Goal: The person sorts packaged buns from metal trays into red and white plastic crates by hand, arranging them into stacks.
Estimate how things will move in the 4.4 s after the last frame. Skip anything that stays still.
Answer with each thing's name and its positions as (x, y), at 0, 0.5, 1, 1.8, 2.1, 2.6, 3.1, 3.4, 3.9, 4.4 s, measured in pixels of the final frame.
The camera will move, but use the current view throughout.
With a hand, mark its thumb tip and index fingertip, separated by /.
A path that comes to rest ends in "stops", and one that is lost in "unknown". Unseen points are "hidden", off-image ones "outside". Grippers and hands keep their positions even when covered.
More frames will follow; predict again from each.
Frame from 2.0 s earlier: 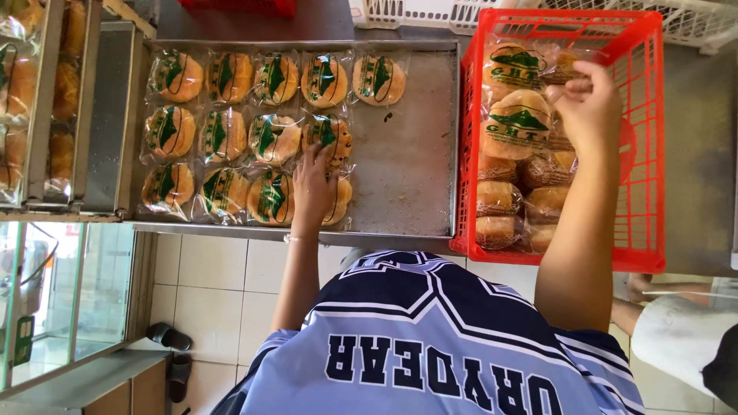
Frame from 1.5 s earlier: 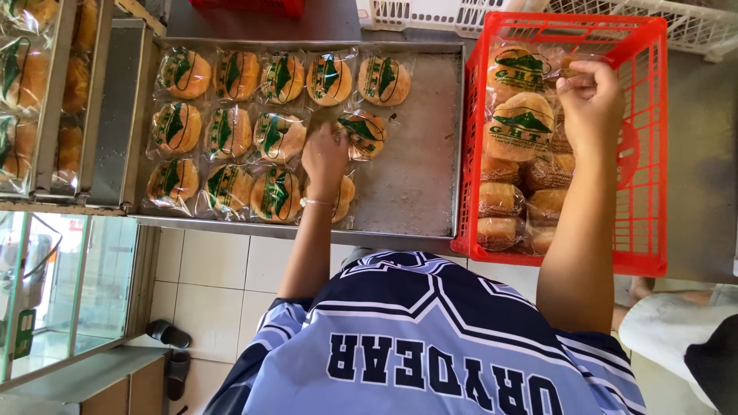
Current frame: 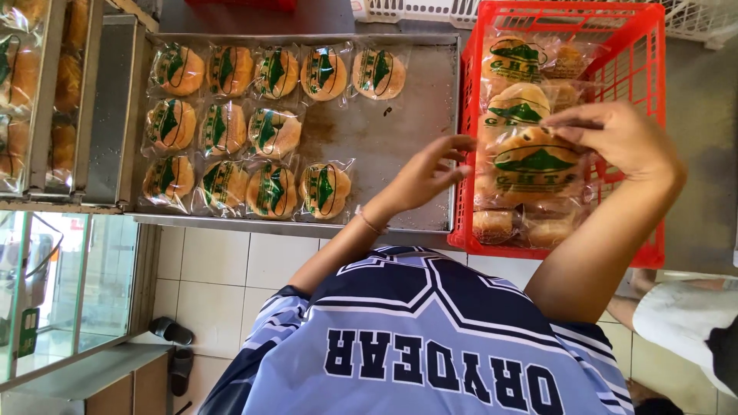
packaged bun with dark chips: (534, 163) (508, 193) (513, 188) stops
packaged bun with green logo: (325, 189) (325, 194) (322, 197) (480, 109) (644, 40) (631, 48) (582, 49) (580, 50) (580, 68) (580, 68)
left hand: (468, 172)/(473, 143) (335, 172)/(323, 155) (331, 185)/(317, 165) (419, 137)/(417, 120) (403, 138)/(402, 127) (395, 144)/(395, 139) (386, 145)/(386, 141) (373, 133)/(372, 131) (320, 82)/(291, 74) (327, 69)/(305, 72)
right hand: (558, 134)/(547, 122) (526, 167)/(518, 162) (526, 120)/(523, 111) (503, 104)/(501, 81) (692, 21)/(703, 23) (637, 38)/(673, 16) (616, 29)/(646, 8) (588, 45)/(616, 19) unknown

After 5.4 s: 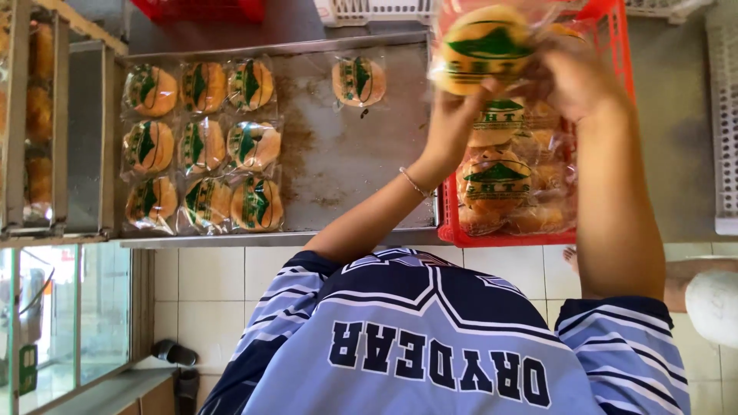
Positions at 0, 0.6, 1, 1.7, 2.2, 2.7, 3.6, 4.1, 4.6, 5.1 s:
packaged bun with green logo: (484, 50) (568, 104) (553, 116) (554, 117) (562, 113) stops
packaged bun with green logo: (359, 82) (359, 82) (359, 82) (354, 82) (390, 100) (437, 51) (557, 174) (564, 157) stops
left hand: (487, 87)/(479, 69) (510, 167)/(507, 119) (510, 168)/(505, 122) (351, 77)/(317, 76) (383, 99)/(367, 86) (435, 78)/(406, 55) (509, 180)/(515, 149) (461, 150)/(432, 109) (460, 154)/(444, 112) (472, 152)/(455, 109)
right hand: (531, 47)/(506, 41) (598, 79)/(608, 77) (580, 93)/(591, 107) (608, 89)/(610, 87) (627, 81)/(626, 78) (590, 100)/(594, 85) (583, 169)/(609, 149) (621, 212)/(642, 203) (584, 243)/(591, 244) (540, 222)/(540, 215)

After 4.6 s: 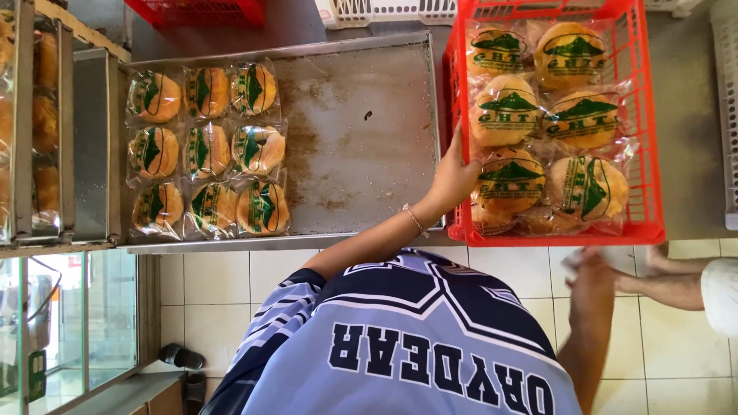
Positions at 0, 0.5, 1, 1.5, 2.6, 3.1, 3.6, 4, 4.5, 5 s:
red plastic crate: (553, 119) (562, 120) (565, 114) (566, 108) (600, 82) outside outside outside outside outside
white plastic crate: (390, 12) (390, 12) (390, 12) outside hidden hidden outside outside outside (592, 77)
left hand: (474, 161)/(458, 119) (487, 160)/(469, 116) (455, 93)/(452, 93) outside unknown
right hand: (601, 250)/(607, 251) (557, 230)/(556, 223) (555, 227)/(554, 218) (555, 219)/(542, 205) (588, 217)/(591, 185) outside outside outside (657, 154)/(657, 115) (653, 233)/(707, 228)

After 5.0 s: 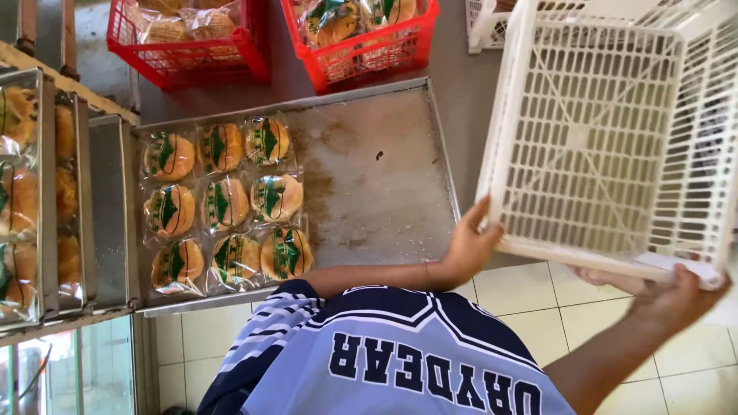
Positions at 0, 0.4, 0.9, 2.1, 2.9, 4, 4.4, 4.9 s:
white plastic crate: (605, 138) (572, 156) (550, 150) (552, 149) (559, 161) stops
packaged bun with green logo: (277, 197) (277, 197) (260, 211) (349, 205) (400, 199) (483, 248) (477, 206) (521, 122)
packaged bun with green logo: (286, 254) (286, 254) (286, 254) (304, 255) (316, 251) stops
left hand: (500, 228)/(491, 195) (494, 257)/(497, 225) (303, 194)/(289, 188) (349, 213)/(324, 194) (386, 194)/(379, 183) (462, 243)/(468, 183) (469, 208)/(461, 183) (434, 196)/(408, 157)
right hand: (677, 274)/(725, 266) (664, 270)/(708, 251) (651, 256)/(685, 236) (725, 260)/(710, 251) (633, 240)/(638, 231) (487, 242)/(478, 190) (530, 203)/(521, 187) (560, 99)/(527, 86)

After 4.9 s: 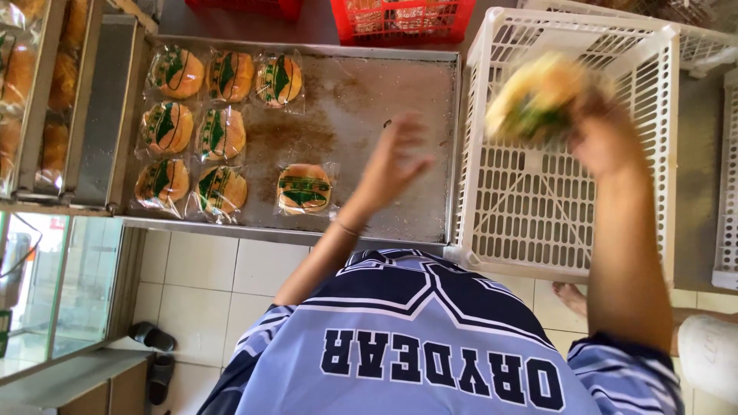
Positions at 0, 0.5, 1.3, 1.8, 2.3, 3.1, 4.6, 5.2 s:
packaged bun with green logo: (537, 100) (519, 61) stops
packaged bun with green logo: (304, 187) (306, 187) (364, 164) (391, 150) (460, 177) (578, 92) (521, 92) (521, 92)
packaged bun with green logo: (223, 189) (223, 189) (223, 189) (223, 189) (223, 189) (223, 189) (418, 212) (416, 219)
left hand: (430, 163)/(414, 115) (299, 185)/(259, 172) (349, 160)/(341, 151) (365, 162)/(370, 150) (438, 215)/(445, 196) (332, 164)/(328, 148) (408, 204)/(402, 188) (409, 206)/(396, 196)
right hand: (586, 85)/(557, 68) (538, 57)/(538, 44) (466, 144)/(453, 117) (418, 194)/(416, 177) (490, 175)/(498, 154) (597, 91)/(607, 75) (516, 142)/(523, 113) (506, 152)/(503, 135)

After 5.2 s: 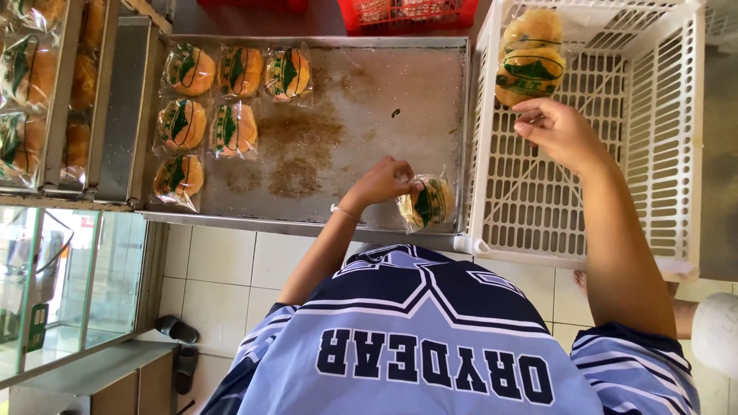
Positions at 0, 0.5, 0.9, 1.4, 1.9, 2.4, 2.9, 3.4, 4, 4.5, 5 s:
white plastic crate: (588, 129) (588, 129) (588, 129) (588, 129) (588, 129) (588, 129) (588, 129) (588, 129) (588, 129) (550, 119) (554, 134)
packaged bun with green logo: (426, 202) (432, 196) (482, 136) (529, 111) (554, 82) (531, 84) (528, 77) (529, 80) (515, 78) stops
left hand: (419, 188)/(405, 180) (428, 220)/(422, 179) (469, 162)/(474, 116) (522, 136)/(535, 77) (357, 110)/(354, 104) (292, 145)/(287, 143) (289, 146)/(284, 144) (276, 151)/(273, 153) (244, 164)/(209, 148) (259, 155)/(224, 128) (263, 135)/(222, 111)
right hand: (516, 127)/(513, 111) (506, 140)/(504, 124) (508, 141)/(500, 130) (532, 144)/(531, 116) (568, 97)/(575, 79) (524, 119)/(547, 103) (528, 107)/(543, 96) (531, 115)/(550, 105) (579, 127)/(591, 113) (468, 194)/(483, 168) (491, 190)/(505, 176)

